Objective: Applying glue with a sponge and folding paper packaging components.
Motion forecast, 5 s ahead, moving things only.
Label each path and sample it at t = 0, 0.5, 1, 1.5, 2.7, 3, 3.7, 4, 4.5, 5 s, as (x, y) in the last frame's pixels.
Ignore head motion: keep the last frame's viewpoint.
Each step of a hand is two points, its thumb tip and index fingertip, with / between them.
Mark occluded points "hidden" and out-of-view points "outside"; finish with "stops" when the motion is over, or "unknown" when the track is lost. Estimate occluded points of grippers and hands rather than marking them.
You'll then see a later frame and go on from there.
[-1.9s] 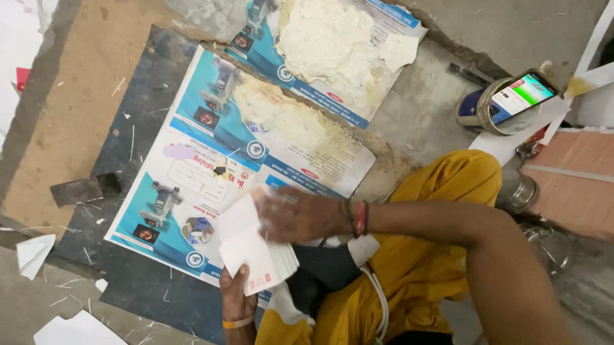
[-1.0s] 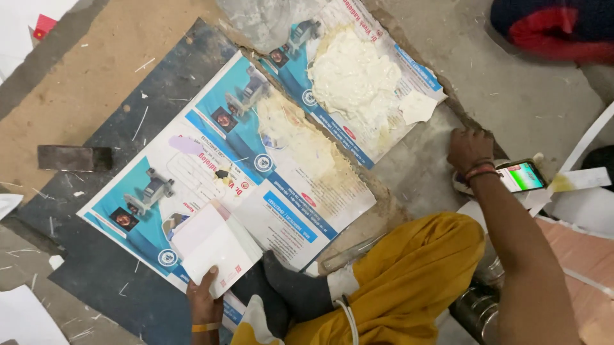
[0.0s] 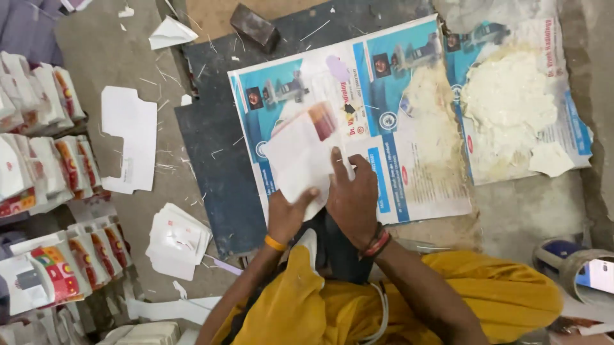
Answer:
stack of white printed paper packaging blanks: (307, 158) (312, 156) (313, 146) (319, 177) (305, 170) (303, 175) (313, 153) (331, 161) (331, 156) (325, 153)
left hand: (307, 182)/(301, 176) (286, 181)/(304, 159) (308, 180)/(308, 164) (275, 167)/(300, 173) (278, 163)/(294, 156) (267, 178)/(262, 153) (307, 164)/(301, 128) (329, 182)/(323, 130) (332, 176)/(330, 121) (334, 181)/(326, 124)
right hand: (329, 173)/(338, 143) (330, 169)/(319, 159) (331, 183)/(352, 140) (372, 168)/(335, 169) (300, 200)/(305, 184) (336, 182)/(325, 172) (324, 164)/(327, 159) (330, 152)/(337, 144) (336, 154)/(337, 143) (341, 123)/(348, 107)

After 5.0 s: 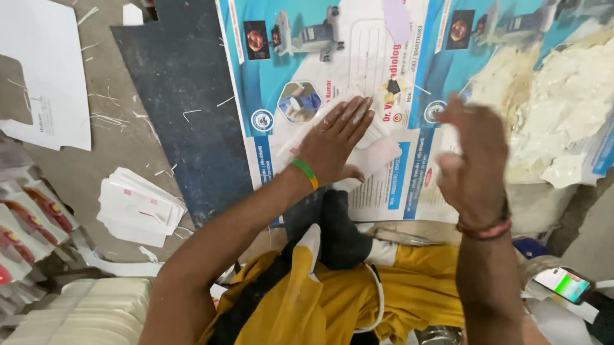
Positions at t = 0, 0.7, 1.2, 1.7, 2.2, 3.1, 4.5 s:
stack of white printed paper packaging blanks: (357, 149) (346, 147) (330, 135) (325, 143) (324, 148) (354, 165) (333, 162)
dark rectangular weight block: hidden hidden hidden (359, 82) outside hidden hidden
left hand: (362, 184)/(367, 110) (370, 179)/(381, 153) (374, 194)/(374, 148) (374, 198)/(370, 148) (366, 179)/(358, 129) (372, 151)/(363, 109) (315, 166)/(310, 124)
right hand: (417, 142)/(426, 116) (297, 65)/(310, 12) unknown

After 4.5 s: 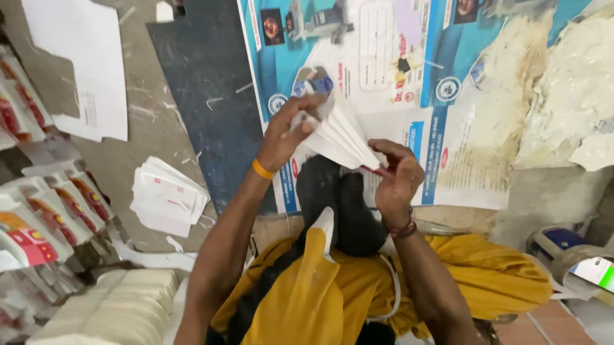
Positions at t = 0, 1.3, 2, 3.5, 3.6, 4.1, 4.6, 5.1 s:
stack of white printed paper packaging blanks: (343, 137) (361, 152) (352, 150) (394, 109) (399, 109) (428, 160) (408, 146) (418, 139)
left hand: (326, 141)/(321, 103) (319, 151)/(327, 138) (337, 136)/(330, 155) (362, 134)/(346, 99) (366, 131)/(349, 95) (386, 157)/(405, 105) (380, 168)/(381, 102) (395, 132)/(435, 106)
right hand: (403, 163)/(377, 151) (345, 173)/(338, 153) (338, 186)/(354, 177) (390, 136)/(404, 128) (392, 139)/(403, 131) (430, 131)/(441, 119) (439, 154)/(438, 136) (413, 143)/(416, 133)

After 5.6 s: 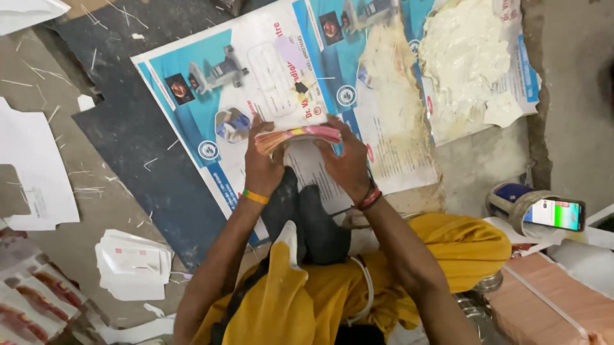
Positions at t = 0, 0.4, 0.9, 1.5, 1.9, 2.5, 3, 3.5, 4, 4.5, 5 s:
stack of white printed paper packaging blanks: (298, 135) (308, 140) (299, 163) (329, 179) (308, 203) (308, 170) (283, 141) (289, 126) (307, 122) (298, 119) (303, 125)
left hand: (285, 149)/(279, 131) (285, 157)/(280, 132) (258, 131)/(255, 111) (292, 173)/(287, 146) (294, 195)/(299, 186) (287, 180)/(287, 171) (254, 163)/(253, 171) (293, 151)/(294, 138) (278, 124)/(274, 104) (277, 122)/(280, 96) (312, 161)/(316, 101)
right hand: (319, 144)/(332, 121) (317, 148)/(325, 125) (329, 145)/(330, 138) (341, 152)/(338, 148) (308, 171)/(313, 153) (320, 162)/(334, 120) (332, 141)/(340, 123) (310, 140)/(310, 127) (324, 139)/(331, 132) (314, 139)/(320, 133) (337, 106)/(341, 102)

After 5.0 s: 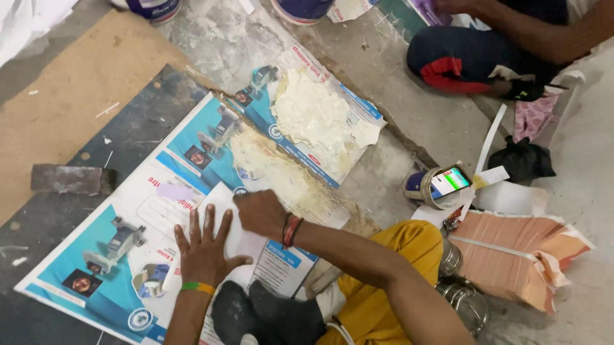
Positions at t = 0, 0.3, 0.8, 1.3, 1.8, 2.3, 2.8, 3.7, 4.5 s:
stack of white printed paper packaging blanks: (225, 238) (229, 229) (233, 224) (232, 218) (237, 217) (238, 210) (237, 195) (242, 221) (230, 206)
left hand: (250, 263)/(226, 212) (252, 263)/(228, 213) (251, 261)/(232, 207) (255, 257)/(240, 199) (250, 253)/(236, 193) (246, 253)/(236, 189) (252, 266)/(245, 199) (242, 244)/(219, 213) (219, 226)/(199, 198)
right hand: (246, 205)/(248, 200) (242, 207)/(243, 201) (249, 214)/(263, 208) (255, 207)/(262, 210) (243, 202)/(248, 202) (237, 223)/(242, 221) (245, 228)/(254, 226) (241, 232)/(255, 227) (239, 234)/(244, 220)

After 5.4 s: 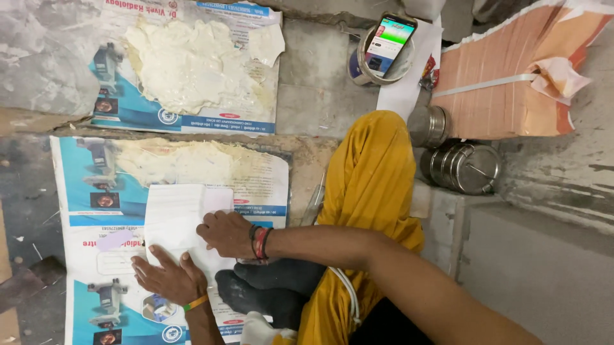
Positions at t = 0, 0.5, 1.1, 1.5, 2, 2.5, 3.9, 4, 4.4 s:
stack of white printed paper packaging blanks: (184, 230) (184, 233) (192, 231) (197, 232) (202, 229) (197, 229) (183, 253) stops
yellowish-white glue sponge: hidden hidden outside outside (351, 57) (368, 97) (272, 76) (244, 58) (232, 38)
left hand: (184, 253)/(149, 246) (184, 256)/(152, 248) (190, 253)/(157, 243) (194, 250)/(163, 240) (200, 246)/(170, 236) (201, 246)/(169, 239) outside outside outside
right hand: (210, 249)/(207, 235) (210, 252)/(208, 236) (390, 99)/(394, 96) (377, 79)/(390, 68) (358, 75)/(333, 41) (376, 106)/(345, 94) (256, 96)/(251, 65) (230, 79)/(224, 44) (215, 58)/(218, 23)

